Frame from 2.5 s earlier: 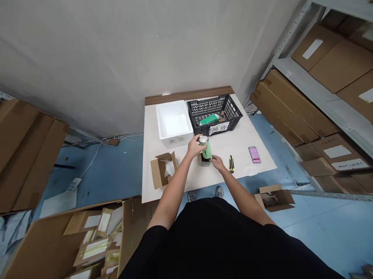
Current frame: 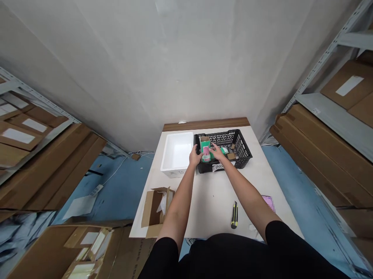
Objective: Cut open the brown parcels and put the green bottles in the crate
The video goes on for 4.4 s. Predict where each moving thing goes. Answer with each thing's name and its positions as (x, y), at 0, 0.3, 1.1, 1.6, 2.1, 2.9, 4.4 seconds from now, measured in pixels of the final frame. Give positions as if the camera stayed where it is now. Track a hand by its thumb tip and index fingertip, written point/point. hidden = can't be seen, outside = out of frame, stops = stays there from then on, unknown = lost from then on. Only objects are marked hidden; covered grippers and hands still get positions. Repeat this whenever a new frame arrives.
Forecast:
brown parcel with white packing: (157, 209) (157, 209) (165, 209) (184, 213) (221, 232) outside hidden
left hand: (203, 153)/(198, 144) (191, 159)/(188, 150) (162, 235)/(163, 220) (179, 237)/(183, 233) (214, 262)/(218, 258) outside (135, 248)/(133, 234)
right hand: (208, 149)/(209, 144) (203, 154)/(204, 147) (167, 228)/(167, 214) (192, 234)/(190, 236) (229, 265)/(228, 269) outside (151, 234)/(148, 221)

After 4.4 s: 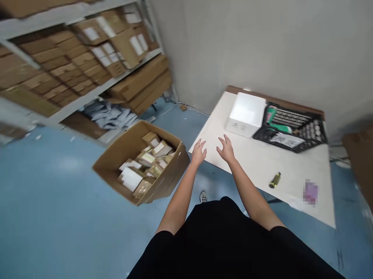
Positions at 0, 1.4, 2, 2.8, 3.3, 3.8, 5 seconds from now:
taped brown parcel: hidden (151, 183) (147, 174) (229, 143) (235, 151) (242, 149) (250, 156)
yellow and black utility knife: (275, 180) (275, 180) (275, 180) (275, 180) (275, 180) (275, 180) (265, 158)
left hand: (205, 150)/(206, 142) (151, 185)/(144, 185) (146, 177)/(142, 175) (223, 153)/(223, 145) (230, 161)/(231, 153) (235, 152)/(244, 146) (244, 163)/(249, 150)
right hand: (218, 147)/(218, 138) (153, 178)/(150, 174) (153, 170)/(149, 168) (233, 155)/(233, 149) (237, 166)/(239, 156) (253, 168)/(257, 160) (262, 160)/(265, 154)

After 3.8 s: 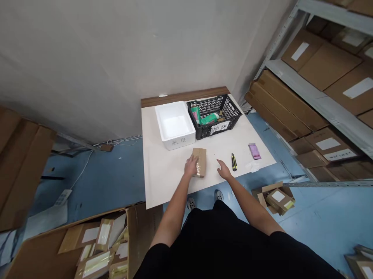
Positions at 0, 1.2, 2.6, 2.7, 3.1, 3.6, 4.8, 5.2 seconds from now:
taped brown parcel: (199, 161) (210, 161) stops
yellow and black utility knife: (234, 162) (219, 155) (207, 155) (207, 155) (208, 157) (208, 157) (220, 170) (232, 170)
left hand: (196, 170)/(199, 157) (209, 172)/(205, 157) (211, 171)/(207, 157) stops
right hand: (219, 169)/(216, 159) (219, 157)/(218, 149) (209, 159)/(205, 152) (209, 159)/(205, 152) (210, 160)/(206, 153) (211, 162)/(206, 154) (224, 176)/(218, 170) (231, 174)/(229, 166)

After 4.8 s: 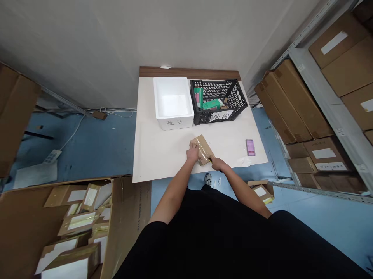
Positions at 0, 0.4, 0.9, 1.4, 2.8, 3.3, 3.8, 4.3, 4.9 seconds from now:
taped brown parcel: (202, 150) (203, 149) (198, 150) (194, 147) (194, 149) (193, 148) (193, 148) (193, 148) (197, 147)
yellow and black utility knife: (210, 160) (222, 162) (214, 145) (207, 141) (211, 156) (212, 155) (212, 158) (215, 158) (206, 134)
left hand: (202, 160)/(200, 145) (202, 159)/(200, 145) (203, 157)/(193, 148) (199, 155)/(201, 149) (199, 158)/(200, 148) (200, 157)/(201, 147) (200, 158)/(200, 148) (200, 157)/(201, 147) (197, 156)/(189, 152)
right hand: (213, 166)/(209, 159) (220, 166)/(220, 158) (208, 151)/(215, 141) (203, 148)/(206, 136) (209, 151)/(209, 153) (208, 150)/(209, 152) (209, 153)/(210, 155) (211, 154)/(212, 156) (200, 136)/(205, 135)

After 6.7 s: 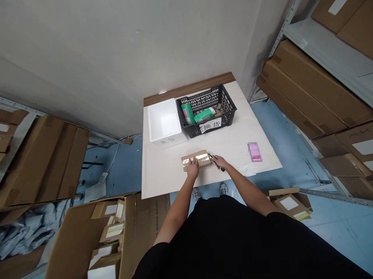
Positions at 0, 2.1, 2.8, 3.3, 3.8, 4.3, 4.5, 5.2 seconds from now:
taped brown parcel: (196, 160) (182, 164) (184, 163) (185, 162) (185, 163) (186, 161) (186, 160) (201, 158)
yellow and black utility knife: (216, 161) (188, 168) (178, 157) (178, 157) (179, 159) (199, 174) (205, 168) (215, 153)
left hand: (200, 165)/(198, 158) (179, 172)/(177, 169) (185, 172)/(176, 157) (186, 171)/(178, 157) (186, 171)/(177, 157) (185, 171)/(176, 158) (188, 168)/(177, 158) (202, 169)/(195, 161)
right hand: (210, 158)/(214, 160) (184, 164)/(187, 164) (177, 159)/(178, 154) (177, 159)/(178, 154) (179, 166)/(180, 159) (199, 179)/(198, 176) (202, 172)/(203, 167) (210, 153)/(215, 151)

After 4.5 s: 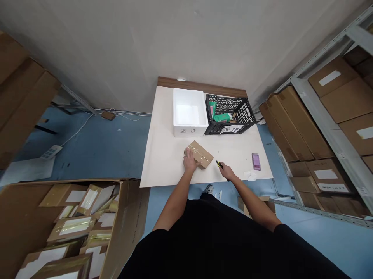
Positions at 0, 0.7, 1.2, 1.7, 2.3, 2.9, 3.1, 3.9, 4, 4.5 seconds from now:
taped brown parcel: (199, 154) (213, 155) (209, 154) (209, 154) (212, 155) (215, 156) (215, 156) (210, 156) stops
yellow and black utility knife: (220, 165) (229, 153) (229, 161) (230, 163) (226, 162) (228, 149) (229, 163) (232, 164) stops
left hand: (202, 162)/(192, 150) (216, 166)/(209, 157) (213, 160)/(212, 153) (213, 161)/(210, 153) (212, 154)/(208, 147) (213, 163)/(218, 156) (215, 164)/(221, 158) (219, 163)/(217, 154) stops
right hand: (218, 168)/(218, 164) (226, 153)/(228, 152) (228, 156)/(227, 158) (227, 161)/(227, 161) (223, 160)/(226, 160) (222, 151)/(226, 150) (224, 163)/(228, 161) (232, 158)/(231, 162) (231, 157)/(230, 161) (230, 160)/(230, 162)

